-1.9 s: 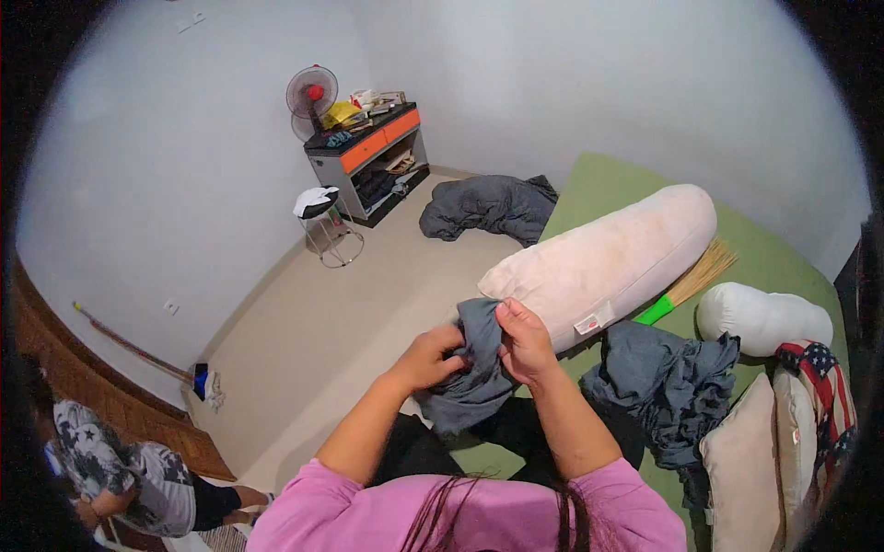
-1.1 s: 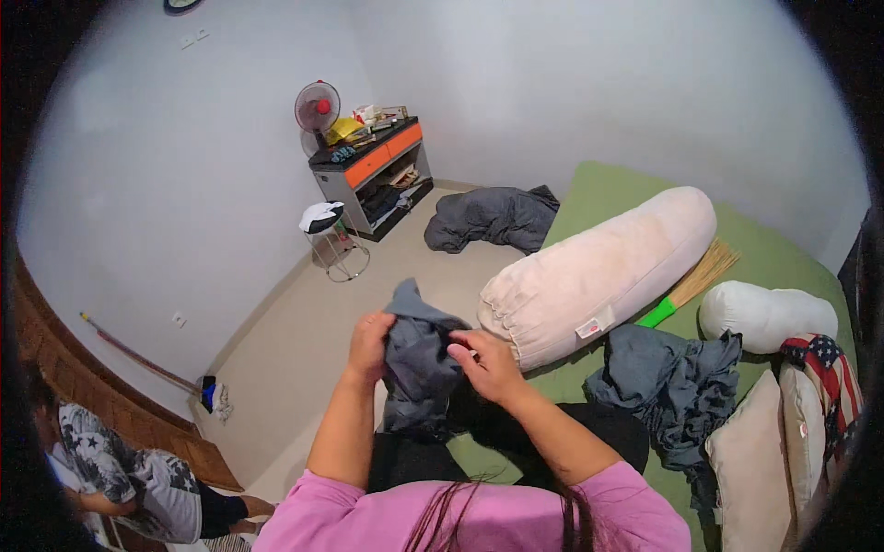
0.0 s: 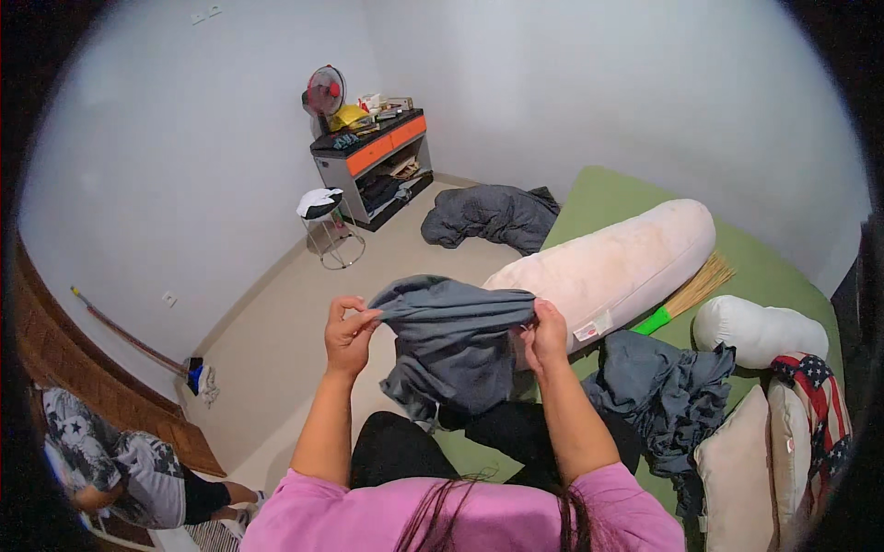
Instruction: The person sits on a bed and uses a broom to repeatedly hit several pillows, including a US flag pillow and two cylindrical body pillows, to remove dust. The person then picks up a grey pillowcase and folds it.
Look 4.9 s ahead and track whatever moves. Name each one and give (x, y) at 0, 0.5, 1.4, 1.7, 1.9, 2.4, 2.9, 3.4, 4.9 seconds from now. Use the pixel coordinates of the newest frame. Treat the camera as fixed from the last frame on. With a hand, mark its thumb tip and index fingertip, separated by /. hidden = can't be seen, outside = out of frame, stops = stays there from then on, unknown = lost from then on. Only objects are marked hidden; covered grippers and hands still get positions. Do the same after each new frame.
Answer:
grey pillowcase: (450, 345) (459, 379) (469, 352) (455, 348) (454, 311) (466, 352) (484, 345) (538, 326) (498, 332)
large pink bolster pillow: (608, 276) (608, 276) (608, 276) (608, 276) (608, 276) (608, 276) (598, 270) (627, 243) (621, 247)
left hand: (387, 326)/(391, 320) (444, 355)/(440, 354) (435, 361)/(444, 362) (399, 326)/(413, 323) (328, 314)/(335, 309) (455, 356)/(455, 343) (492, 328)/(486, 302) (552, 310)/(548, 298) (502, 353)/(512, 323)
right hand: (539, 300)/(528, 301) (497, 320)/(488, 320) (506, 314)/(502, 311) (527, 306)/(525, 300) (581, 289)/(577, 279) (510, 317)/(511, 312) (587, 301)/(602, 304) (629, 266)/(643, 266) (450, 386)/(449, 342)

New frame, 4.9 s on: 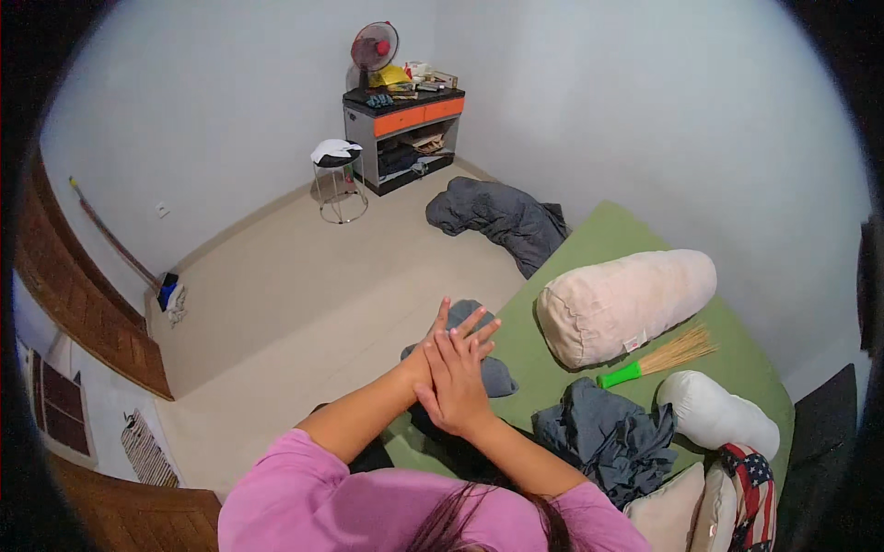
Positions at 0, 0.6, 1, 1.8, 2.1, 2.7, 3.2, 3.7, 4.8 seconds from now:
grey pillowcase: (477, 345) (422, 366) (407, 366) (423, 378) (418, 369) (411, 386) (402, 367) (452, 364) (346, 337)
left hand: (474, 366)/(492, 340) (405, 334)/(413, 327) (355, 314)/(377, 318) (414, 369)/(411, 361) (354, 320)/(354, 320) (373, 337)/(370, 320) (342, 313)/(347, 305) (416, 406)/(420, 363) (331, 286)/(337, 285)
right hand: (419, 388)/(429, 346) (450, 356)/(464, 337) (472, 350)/(482, 342) (466, 369)/(461, 362) (491, 366)/(495, 356) (436, 352)/(438, 349) (474, 343)/(482, 341) (503, 289)/(497, 289) (346, 300)/(365, 296)

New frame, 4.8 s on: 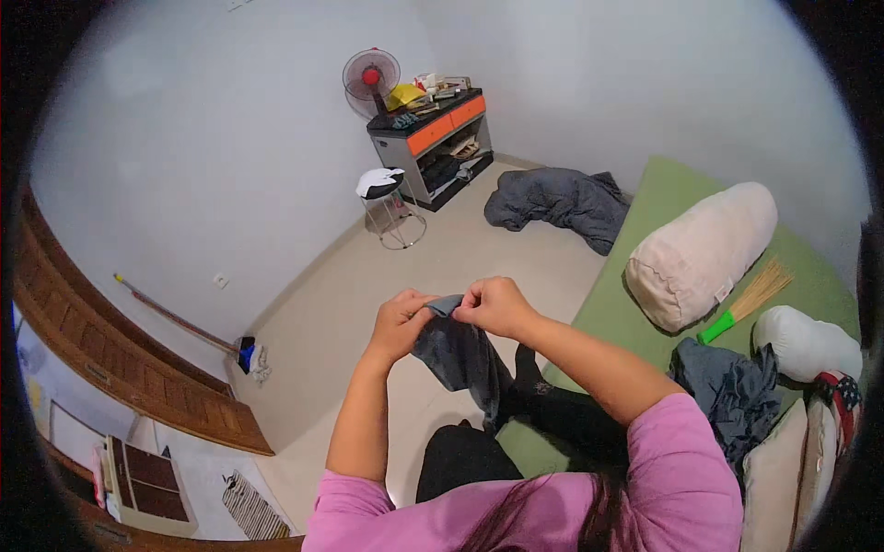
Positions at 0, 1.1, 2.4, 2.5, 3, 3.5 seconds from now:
grey pillowcase: (461, 356) (372, 299) (591, 339) (582, 338) (565, 346) (554, 356)
white bolster pillow: (807, 344) (807, 344) (814, 342) (815, 342) (836, 281) (721, 356)
left hand: (437, 309)/(442, 307) (336, 355)/(331, 344) (568, 265)/(566, 258) (551, 270)/(550, 261) (528, 276)/(533, 271) (541, 290)/(545, 279)
right hand: (456, 319)/(473, 311) (485, 329)/(477, 323) (784, 346)/(780, 372) (779, 350)/(775, 366) (830, 290)/(836, 287) (789, 470)/(785, 453)

